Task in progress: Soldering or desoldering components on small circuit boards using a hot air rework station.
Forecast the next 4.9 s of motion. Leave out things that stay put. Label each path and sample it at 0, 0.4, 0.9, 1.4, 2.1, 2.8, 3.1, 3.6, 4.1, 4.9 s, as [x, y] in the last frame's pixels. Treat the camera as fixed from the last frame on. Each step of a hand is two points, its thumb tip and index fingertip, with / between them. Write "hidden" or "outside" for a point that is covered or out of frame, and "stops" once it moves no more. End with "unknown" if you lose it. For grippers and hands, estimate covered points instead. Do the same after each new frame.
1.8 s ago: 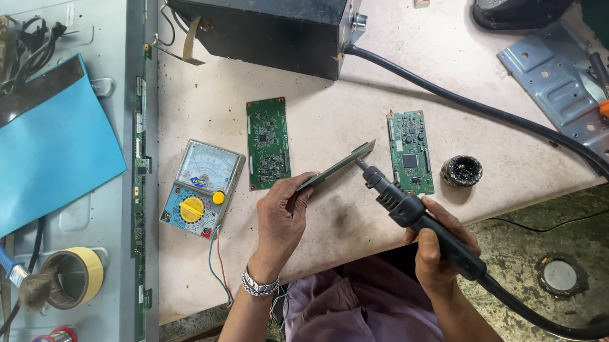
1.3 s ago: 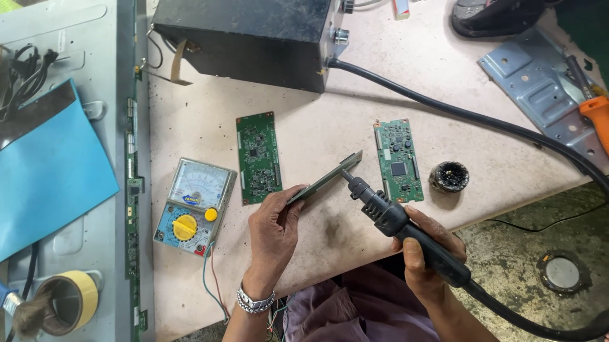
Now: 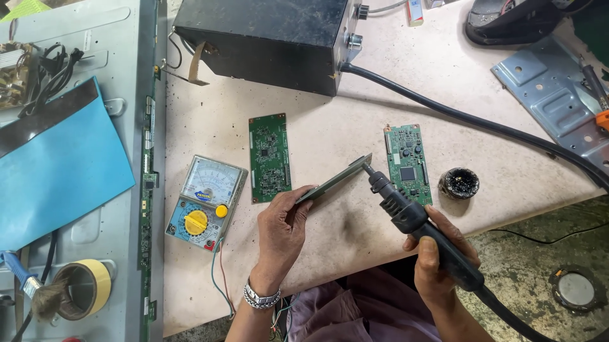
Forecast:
right hand: [425, 237]/[428, 209] [430, 235]/[432, 208] [418, 243]/[416, 215] [430, 237]/[434, 208] [431, 237]/[432, 210] [418, 245]/[418, 216] [429, 240]/[433, 212] [425, 244]/[428, 215] [433, 242]/[437, 212] [429, 244]/[432, 215]

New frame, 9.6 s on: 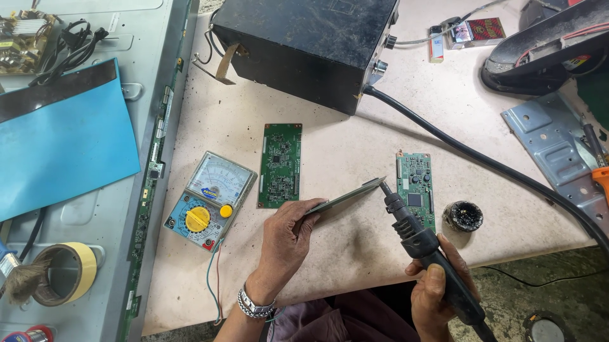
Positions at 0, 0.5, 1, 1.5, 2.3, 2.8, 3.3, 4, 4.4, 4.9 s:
black hot air gun: [431, 257] [420, 260] [420, 260] [432, 256] [417, 260] [431, 256] [419, 259] [428, 256] [428, 257] [417, 260]
right hand: [435, 266]/[440, 240] [423, 269]/[427, 241] [425, 269]/[430, 241] [435, 266]/[441, 238] [422, 269]/[427, 241] [435, 266]/[440, 239] [423, 269]/[427, 242] [432, 266]/[437, 237] [432, 265]/[437, 238] [421, 270]/[425, 241]

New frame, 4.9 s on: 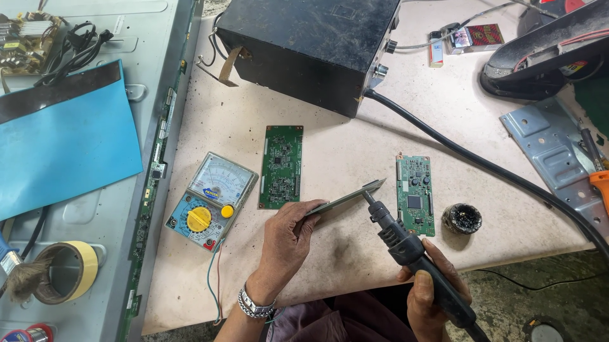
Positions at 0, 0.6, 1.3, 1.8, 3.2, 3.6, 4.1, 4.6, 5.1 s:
black hot air gun: [417, 261] [418, 261] [429, 258] [426, 259] [430, 259] [431, 259] [428, 259] [421, 261] [417, 262]
right hand: [421, 271]/[425, 243] [422, 271]/[426, 243] [434, 267]/[438, 241] [431, 268]/[435, 240] [433, 267]/[437, 240] [434, 267]/[440, 241] [432, 268]/[437, 240] [425, 271]/[428, 242] [421, 271]/[425, 242]

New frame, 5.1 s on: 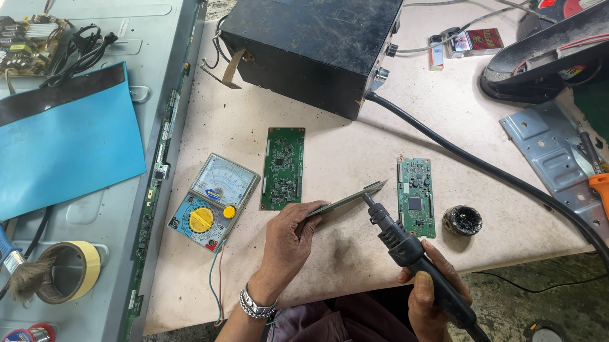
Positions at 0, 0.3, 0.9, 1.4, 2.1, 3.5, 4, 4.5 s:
black hot air gun: [418, 263] [420, 262] [430, 260] [417, 262] [429, 258] [421, 262] [420, 261] [429, 259]
right hand: [422, 272]/[426, 243] [425, 272]/[429, 244] [434, 269]/[439, 242] [419, 272]/[424, 245] [434, 268]/[438, 242] [424, 270]/[429, 243] [424, 268]/[430, 242] [434, 269]/[438, 241]

